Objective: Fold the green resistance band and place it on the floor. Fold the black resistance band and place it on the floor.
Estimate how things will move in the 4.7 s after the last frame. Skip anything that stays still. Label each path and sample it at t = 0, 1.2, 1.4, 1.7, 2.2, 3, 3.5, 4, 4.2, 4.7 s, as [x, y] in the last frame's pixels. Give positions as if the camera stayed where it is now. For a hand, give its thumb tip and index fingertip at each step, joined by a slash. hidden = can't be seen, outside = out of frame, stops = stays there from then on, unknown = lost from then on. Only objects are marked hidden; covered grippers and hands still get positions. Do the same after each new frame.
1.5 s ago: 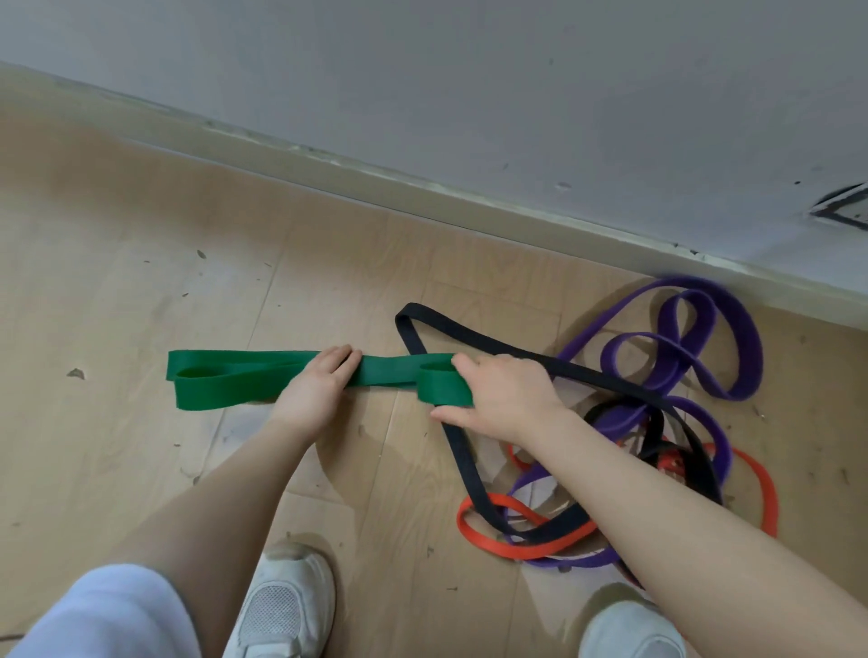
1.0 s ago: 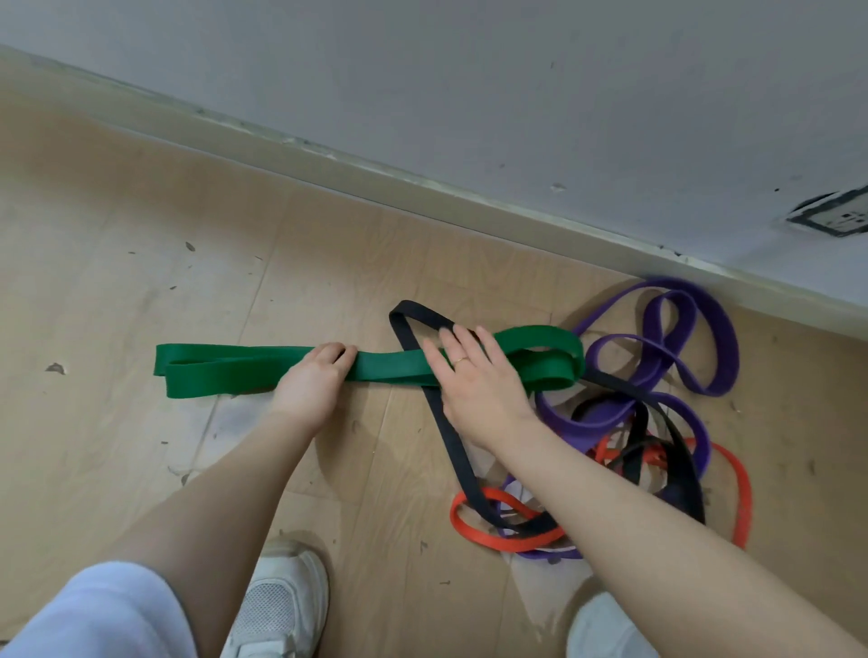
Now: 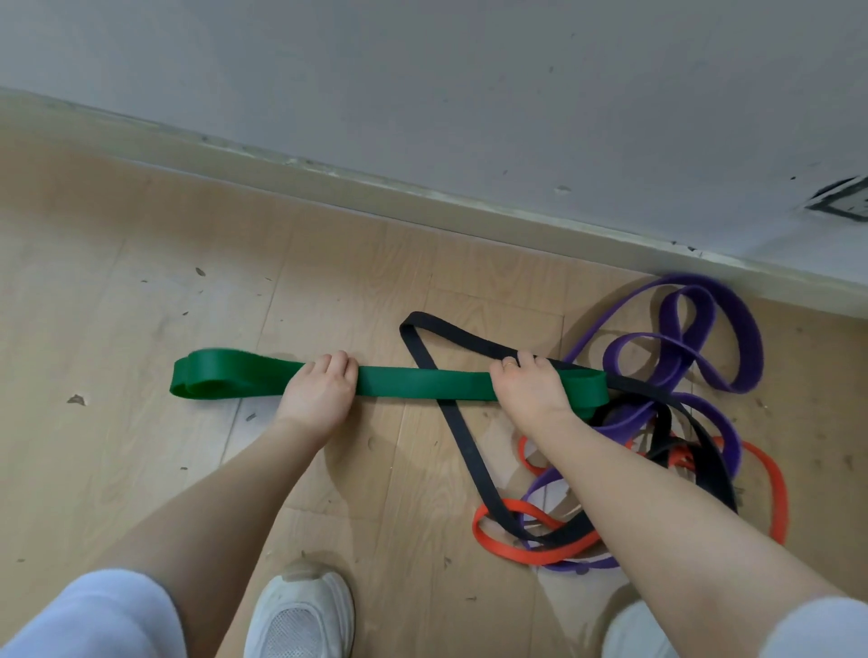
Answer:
green resistance band: [396, 383] [421, 181] [426, 176] [441, 193] [476, 311] stops
black resistance band: [468, 448] [468, 448] [468, 448] [468, 448] [611, 385] [639, 394] hidden outside [648, 398] [583, 397]
left hand: [334, 382]/[342, 358] [372, 243]/[379, 216] [384, 239]/[379, 217] [392, 264]/[403, 222] [555, 373]/[557, 345] [551, 325]/[529, 330] [628, 259]/[640, 218] [609, 271]/[662, 245] [541, 215]/[580, 193] [426, 143]/[482, 146]
right hand: [529, 413]/[520, 394] [543, 306]/[512, 261] [526, 291]/[500, 247] [555, 337]/[538, 297] [639, 415]/[633, 371] [657, 450]/[648, 436] [802, 96]/[818, 92] [787, 137]/[721, 164] [588, 376]/[528, 361] [489, 360]/[456, 333]

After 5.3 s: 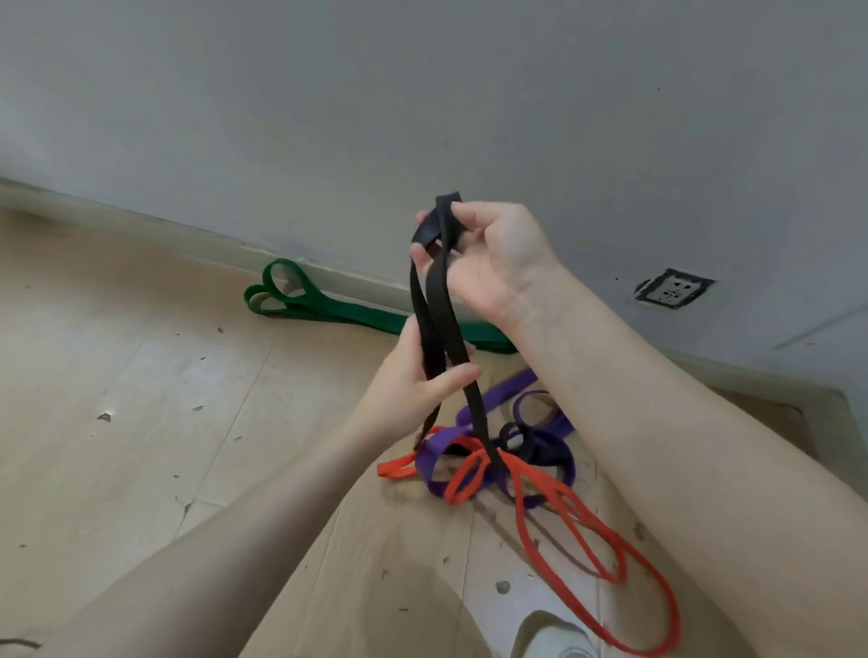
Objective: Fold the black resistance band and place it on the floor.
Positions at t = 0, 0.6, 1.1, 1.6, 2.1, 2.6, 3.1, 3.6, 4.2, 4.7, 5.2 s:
black resistance band: [441, 312] [396, 403] [344, 468] [389, 417] [407, 411] [411, 367] [399, 321] [386, 385] [409, 401] [406, 413] [409, 417]
purple resistance band: [509, 434] [556, 422] [541, 432] [603, 410] [532, 441] [512, 425] [512, 425] [551, 402] [536, 413] [531, 419] [498, 408]
orange resistance band: [529, 488] [509, 518] [485, 515] [602, 477] [553, 507] [549, 496] stops
left hand: [472, 359]/[461, 319] [359, 350]/[375, 336] [304, 387]/[338, 390] [303, 332]/[311, 331] [374, 336]/[392, 332] [312, 308]/[346, 313] [469, 389]/[477, 377] [412, 377]/[427, 378] [421, 421]/[420, 425] [486, 489]/[476, 473] [446, 463]/[458, 451]
right hand: [444, 213]/[433, 209] [451, 483]/[431, 442] [445, 445]/[433, 437] [603, 381]/[611, 361] [522, 436]/[520, 377] [514, 361]/[502, 362] [443, 280]/[431, 295] [459, 436]/[478, 404] [500, 466]/[486, 449] [500, 469]/[494, 446] [487, 415]/[468, 388]

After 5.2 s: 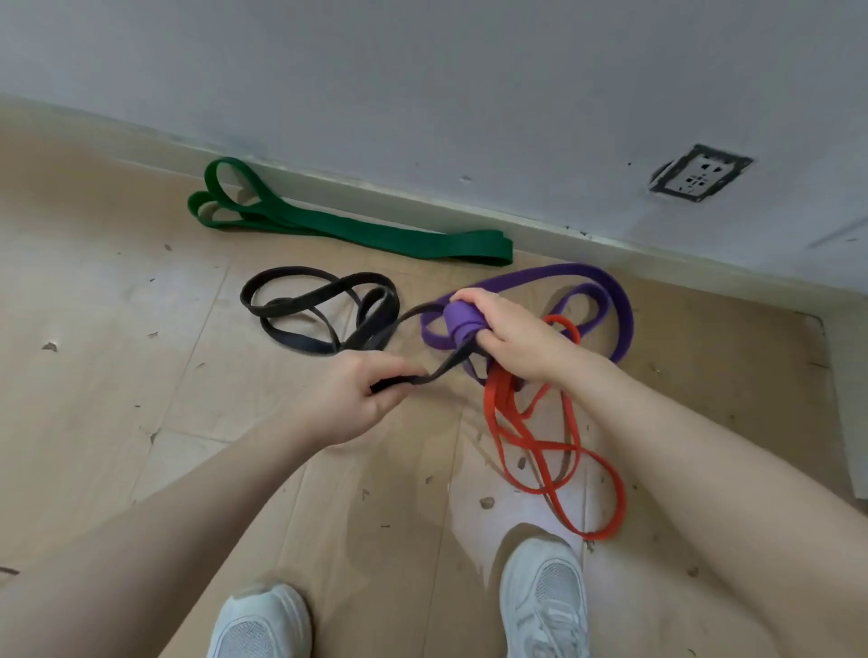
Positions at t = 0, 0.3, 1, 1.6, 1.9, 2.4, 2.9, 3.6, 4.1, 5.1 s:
black resistance band: [373, 332] [383, 280] [388, 376] [389, 381] [412, 370] [425, 356] [434, 361] [400, 349] [405, 337] [416, 302]
purple resistance band: [475, 317] [509, 284] [534, 373] [527, 358] [544, 372] [549, 349] [552, 349] [621, 318] [602, 339] [575, 339]
orange resistance band: [529, 427] [522, 424] [554, 438] [596, 426] stops
left hand: [414, 382]/[430, 368] [419, 343]/[447, 328] [419, 448]/[397, 440] [465, 444]/[475, 415] [530, 464]/[520, 432] [506, 396]/[502, 359] [520, 383]/[511, 377] [515, 343]/[503, 316] [470, 326]/[474, 325] [400, 291]/[407, 294]
right hand: [466, 327]/[444, 296] [521, 283]/[487, 238] [606, 407]/[594, 391] [543, 474]/[517, 393] [652, 412]/[654, 406] [554, 428]/[549, 388] [589, 422]/[587, 404] [652, 310]/[640, 298] [657, 316]/[646, 297] [516, 372]/[508, 346]

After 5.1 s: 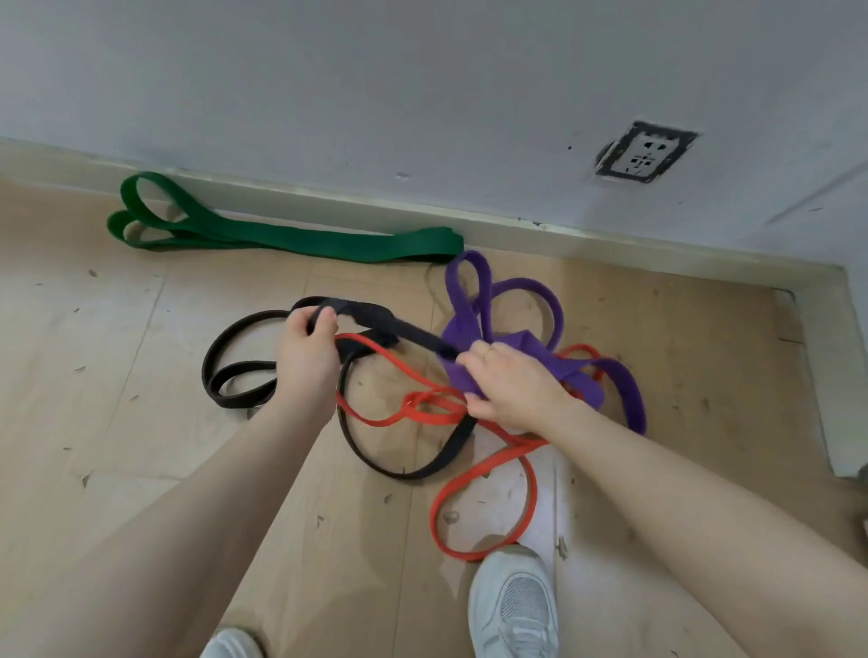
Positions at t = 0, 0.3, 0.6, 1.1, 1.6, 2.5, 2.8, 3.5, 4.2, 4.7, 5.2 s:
black resistance band: [355, 315] [355, 308] [341, 302] [365, 333] [364, 322] [321, 366] [331, 330] [352, 242] [349, 277] [324, 265] [279, 217]
purple resistance band: [515, 346] [647, 282] [647, 304] [557, 346] [513, 324] [581, 261] [612, 332] [303, 502] stops
orange resistance band: [461, 423] [461, 423] [461, 423] [461, 423] [461, 423] [451, 429] [457, 445] [414, 424] [332, 464] stops
left hand: [328, 307]/[337, 309] [327, 288]/[329, 292] [302, 314]/[303, 320] [367, 328]/[368, 333] [352, 297]/[347, 327] [276, 319]/[290, 323] [356, 234]/[358, 221] [278, 250]/[278, 240] [333, 294]/[357, 253] [334, 286]/[347, 265] [67, 98]/[112, 108]
right hand: [463, 383]/[455, 355] [618, 270]/[599, 232] [685, 288]/[681, 273] [480, 369]/[472, 337] [475, 362]/[459, 333] [664, 226]/[644, 204] [682, 323]/[686, 336] [427, 295]/[430, 301] [335, 176]/[324, 161] [292, 132]/[296, 118] [249, 356]/[236, 291]

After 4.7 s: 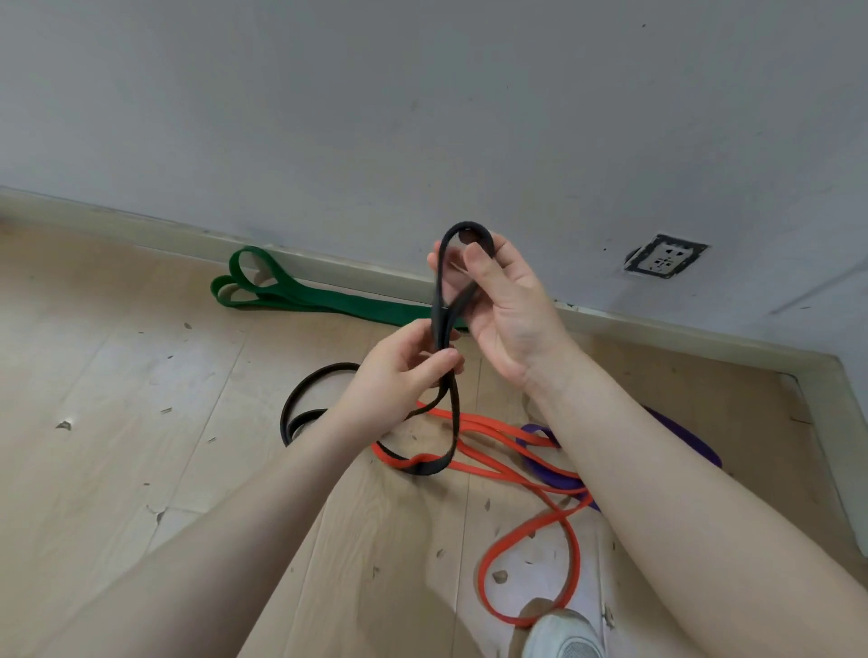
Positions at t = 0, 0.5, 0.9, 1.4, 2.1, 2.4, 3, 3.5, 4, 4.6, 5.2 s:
black resistance band: [443, 332] [397, 293] [369, 290] [379, 191] [434, 357] [411, 368] [384, 362] [361, 330] [337, 206] outside [434, 126]
left hand: [455, 349]/[463, 333] [318, 217]/[347, 225] [230, 247]/[254, 253] [309, 216]/[366, 222] [339, 304]/[369, 309] [355, 319]/[370, 309] [387, 321]/[362, 269] [350, 261]/[315, 259] [294, 259]/[288, 240] outside [451, 62]/[466, 22]
right hand: [465, 247]/[458, 236] [368, 401]/[368, 348] [419, 335]/[416, 317] [400, 199]/[384, 174] [388, 279]/[382, 264] [379, 295]/[379, 273] [341, 277]/[355, 262] [338, 373]/[350, 335] [397, 246]/[389, 232] outside outside

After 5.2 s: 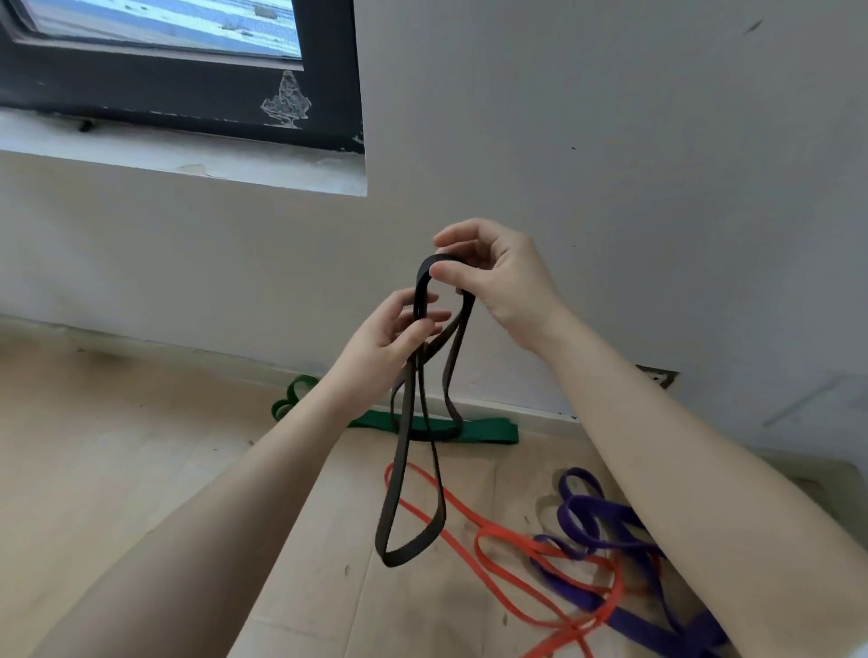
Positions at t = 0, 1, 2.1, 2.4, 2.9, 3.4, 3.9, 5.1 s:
black resistance band: [420, 360] [429, 397] [414, 363] [421, 387] [399, 410] [393, 469] [397, 493] [409, 518]
left hand: [431, 318]/[439, 295] [444, 375]/[452, 336] [445, 317]/[426, 301] [356, 414]/[389, 449] [348, 405]/[350, 411] [344, 448]/[338, 457] [343, 481]/[341, 487] [319, 482]/[288, 480]
right hand: [429, 268]/[432, 246] [408, 303]/[403, 288] [401, 375]/[402, 372] [446, 366]/[438, 367] [433, 401]/[436, 399] [445, 461]/[450, 454] [455, 478]/[459, 483] [468, 496]/[465, 508]

